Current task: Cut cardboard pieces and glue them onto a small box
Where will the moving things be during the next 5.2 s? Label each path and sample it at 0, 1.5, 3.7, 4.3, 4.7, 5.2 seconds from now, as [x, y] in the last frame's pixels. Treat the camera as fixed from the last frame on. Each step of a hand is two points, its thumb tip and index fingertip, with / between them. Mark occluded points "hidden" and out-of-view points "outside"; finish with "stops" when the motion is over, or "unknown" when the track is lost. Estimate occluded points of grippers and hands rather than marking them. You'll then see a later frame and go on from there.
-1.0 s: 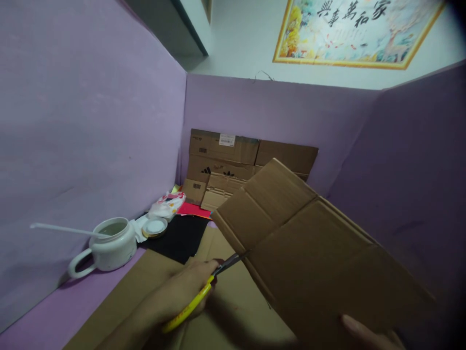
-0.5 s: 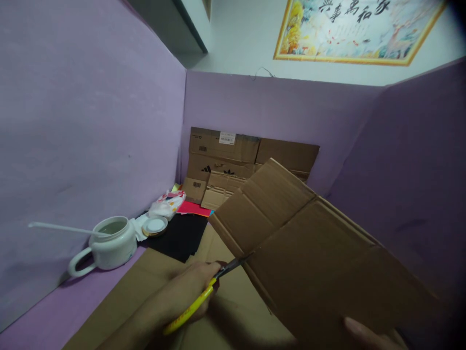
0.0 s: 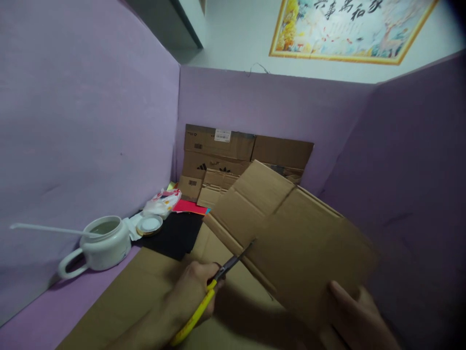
scissors with yellow and red handles: [215, 280] [224, 287] [141, 234] [149, 235] [147, 233] [186, 247]
large cardboard piece: [309, 255] [303, 261] [237, 231] stops
small creased cardboard rectangle: hidden hidden [146, 275] [140, 292] [137, 286] [230, 287]
left hand: [217, 288]/[220, 293] [233, 287]/[221, 296] [145, 232]/[140, 238] [147, 233]/[146, 239] [148, 235]/[147, 239] [203, 245]/[196, 243]
right hand: [325, 284]/[325, 262] [318, 291]/[306, 263] [143, 296]/[162, 265] unknown

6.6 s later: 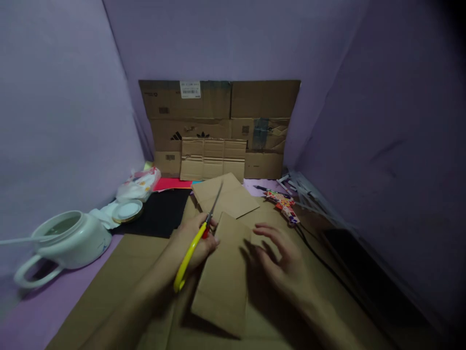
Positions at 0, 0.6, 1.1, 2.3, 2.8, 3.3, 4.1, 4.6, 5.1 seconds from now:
scissors with yellow and red handles: [204, 228] [197, 216] [194, 214] [204, 227] [200, 180] [171, 193] [182, 243] [183, 245] [184, 248]
large cardboard piece: [227, 197] [227, 197] [227, 197] [227, 197] [226, 202] [218, 212] [208, 242] [208, 244] [217, 264]
small creased cardboard rectangle: [224, 275] [222, 268] [219, 269] [216, 278] [216, 274] [256, 257] [230, 269] [228, 266] [263, 254]
left hand: [215, 241]/[216, 229] [200, 221]/[202, 211] [198, 218]/[198, 209] [206, 229]/[204, 224] [205, 181]/[200, 178] [186, 203]/[183, 195] [188, 247]/[182, 242] [192, 248]/[186, 244] [192, 256]/[187, 248]
right hand: [261, 245]/[255, 234] [247, 279]/[222, 234] [244, 273]/[214, 237] [268, 241]/[267, 229] [229, 285]/[237, 234] [274, 215]/[264, 216] [249, 222]/[247, 224] [252, 228]/[257, 228] [282, 209]/[282, 220]

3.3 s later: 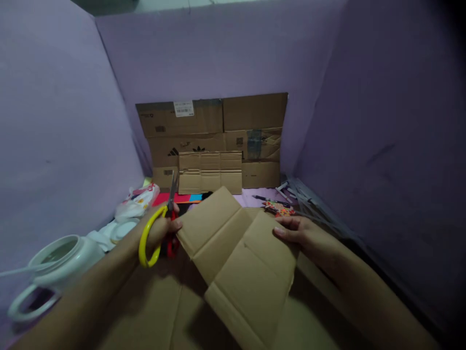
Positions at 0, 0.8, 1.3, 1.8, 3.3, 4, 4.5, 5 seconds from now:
scissors with yellow and red handles: [167, 212] [179, 263] [179, 266] [181, 269] [184, 269] [134, 244] [121, 238] [187, 251]
large cardboard piece: [215, 228] [206, 261] [205, 263] [216, 285] [210, 270] [191, 241] [157, 222] [159, 231]
small creased cardboard rectangle: [253, 277] [230, 290] [228, 286] [264, 272] [238, 296] [253, 291] [211, 306] [229, 258]
left hand: [182, 221]/[179, 213] [185, 267]/[179, 262] [189, 269]/[184, 265] [190, 277]/[184, 268] [189, 277]/[187, 267] [156, 242]/[151, 233] [127, 233]/[119, 227] [208, 254]/[199, 246]
right hand: [269, 231]/[262, 231] [247, 236]/[246, 238] [251, 243]/[257, 242] [281, 221]/[282, 233] [255, 234]/[256, 238] [265, 228]/[268, 235] [239, 261]/[243, 239] [257, 237]/[261, 225]

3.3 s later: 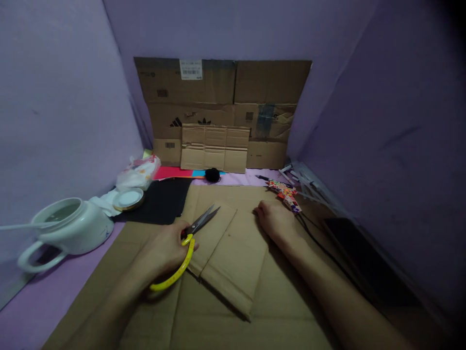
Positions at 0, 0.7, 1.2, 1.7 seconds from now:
scissors with yellow and red handles: [189, 235] [140, 208] [127, 202] [197, 217]
large cardboard piece: [213, 238] [199, 209] [165, 188] [169, 196]
small creased cardboard rectangle: [239, 261] [254, 257] [217, 266] [236, 227]
left hand: [195, 243]/[192, 234] [163, 208]/[157, 200] [134, 196]/[123, 191] [218, 221]/[208, 213]
right hand: [258, 209]/[258, 213] [269, 204]/[271, 210] [246, 230]/[249, 211] [271, 206]/[271, 197]

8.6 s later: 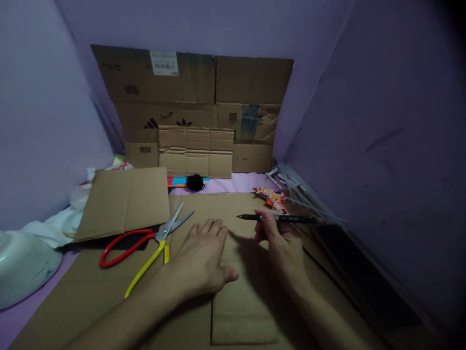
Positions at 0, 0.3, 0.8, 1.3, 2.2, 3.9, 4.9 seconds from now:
small creased cardboard rectangle: [243, 287] [243, 287] [243, 287] [243, 287] [243, 287] [243, 287] [239, 307]
black pen: [277, 218] [265, 220] [255, 222] [255, 232] outside outside [259, 203]
left hand: [232, 271]/[228, 229] [234, 274]/[223, 224] [236, 276]/[223, 224] [237, 275]/[224, 224] [231, 277]/[224, 226] [227, 269]/[225, 228] [142, 270]/[148, 253]
right hand: [263, 211]/[254, 214] [252, 217]/[246, 218] [246, 220]/[240, 219] [247, 228]/[242, 229] outside/[279, 338] [281, 296]/[271, 283] [239, 277]/[231, 231]

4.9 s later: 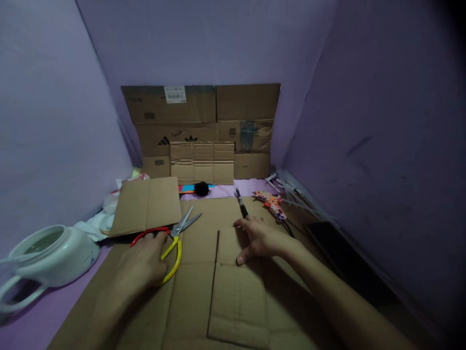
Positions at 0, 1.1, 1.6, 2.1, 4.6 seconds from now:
scissors with yellow and red handles: [173, 234] hidden [194, 222] [177, 216] [235, 255]
small creased cardboard rectangle: [240, 285] [266, 258] [262, 252] [213, 221] [275, 189]
right hand: [240, 263]/[234, 227] [271, 209]/[270, 204] [272, 205]/[272, 200] [227, 242]/[223, 232] [279, 200]/[273, 196]

